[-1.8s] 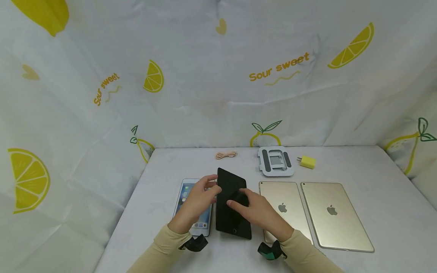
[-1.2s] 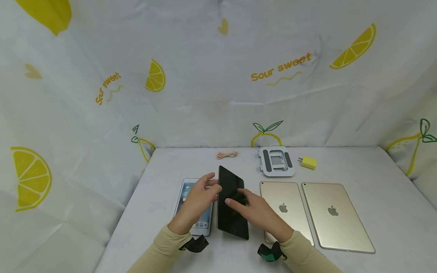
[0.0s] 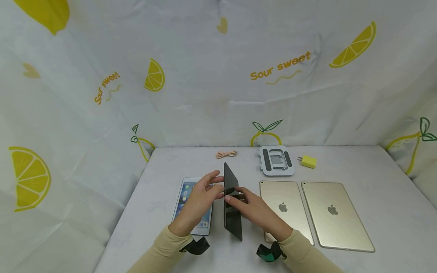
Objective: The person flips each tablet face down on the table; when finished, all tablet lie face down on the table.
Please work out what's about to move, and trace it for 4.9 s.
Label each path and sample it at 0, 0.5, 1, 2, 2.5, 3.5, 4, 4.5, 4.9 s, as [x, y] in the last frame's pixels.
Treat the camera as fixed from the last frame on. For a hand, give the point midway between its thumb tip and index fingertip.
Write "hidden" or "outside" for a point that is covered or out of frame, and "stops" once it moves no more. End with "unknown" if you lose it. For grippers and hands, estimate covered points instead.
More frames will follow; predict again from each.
left hand: [226, 178] [227, 179] [229, 180] [234, 184] [235, 184] [232, 190] stops
right hand: [235, 194] [236, 193] [235, 192] [236, 190] [237, 189] [242, 188] [254, 191] [261, 194] [263, 198]

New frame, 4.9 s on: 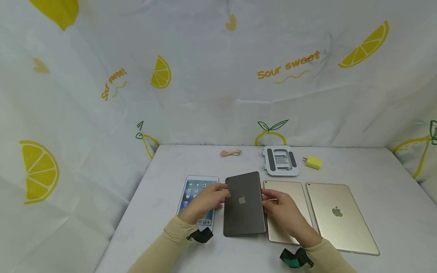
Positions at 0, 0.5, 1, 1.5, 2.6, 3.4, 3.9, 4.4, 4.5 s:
left hand: [234, 191] [233, 191] [233, 190] [232, 191] [189, 191] [189, 195] [186, 191] [187, 185] [188, 184]
right hand: [267, 198] [267, 201] [266, 200] [261, 204] [216, 195] [208, 198] [207, 198] stops

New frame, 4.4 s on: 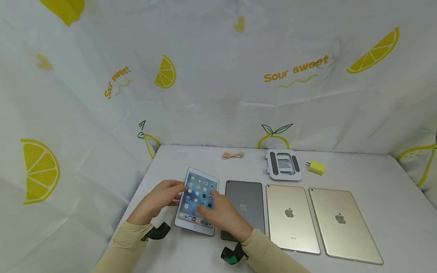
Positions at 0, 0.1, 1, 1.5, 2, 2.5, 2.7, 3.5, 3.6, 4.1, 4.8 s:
small gold tablet with white front: [198, 201] [199, 201] [202, 198] [203, 197] [203, 197] [203, 197] [203, 197] [204, 198] stops
left hand: [190, 188] [190, 187] [199, 180] [201, 180] [202, 180] [203, 181] [203, 182] [206, 183] [206, 183] [206, 184] [207, 189]
right hand: [209, 199] [209, 198] [208, 194] [208, 192] [207, 192] [205, 193] [205, 193] [206, 192] [206, 192] [208, 191] [213, 190]

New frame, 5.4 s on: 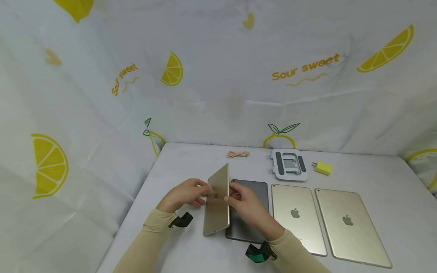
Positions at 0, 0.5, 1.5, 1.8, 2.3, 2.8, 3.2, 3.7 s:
small gold tablet with white front: [217, 199] [216, 201] [209, 202] [208, 202] [206, 203] stops
left hand: [214, 189] [213, 190] [205, 188] [204, 188] stops
right hand: [229, 193] [230, 198] [228, 200] [226, 201] [227, 202] [225, 203] [222, 205] unknown

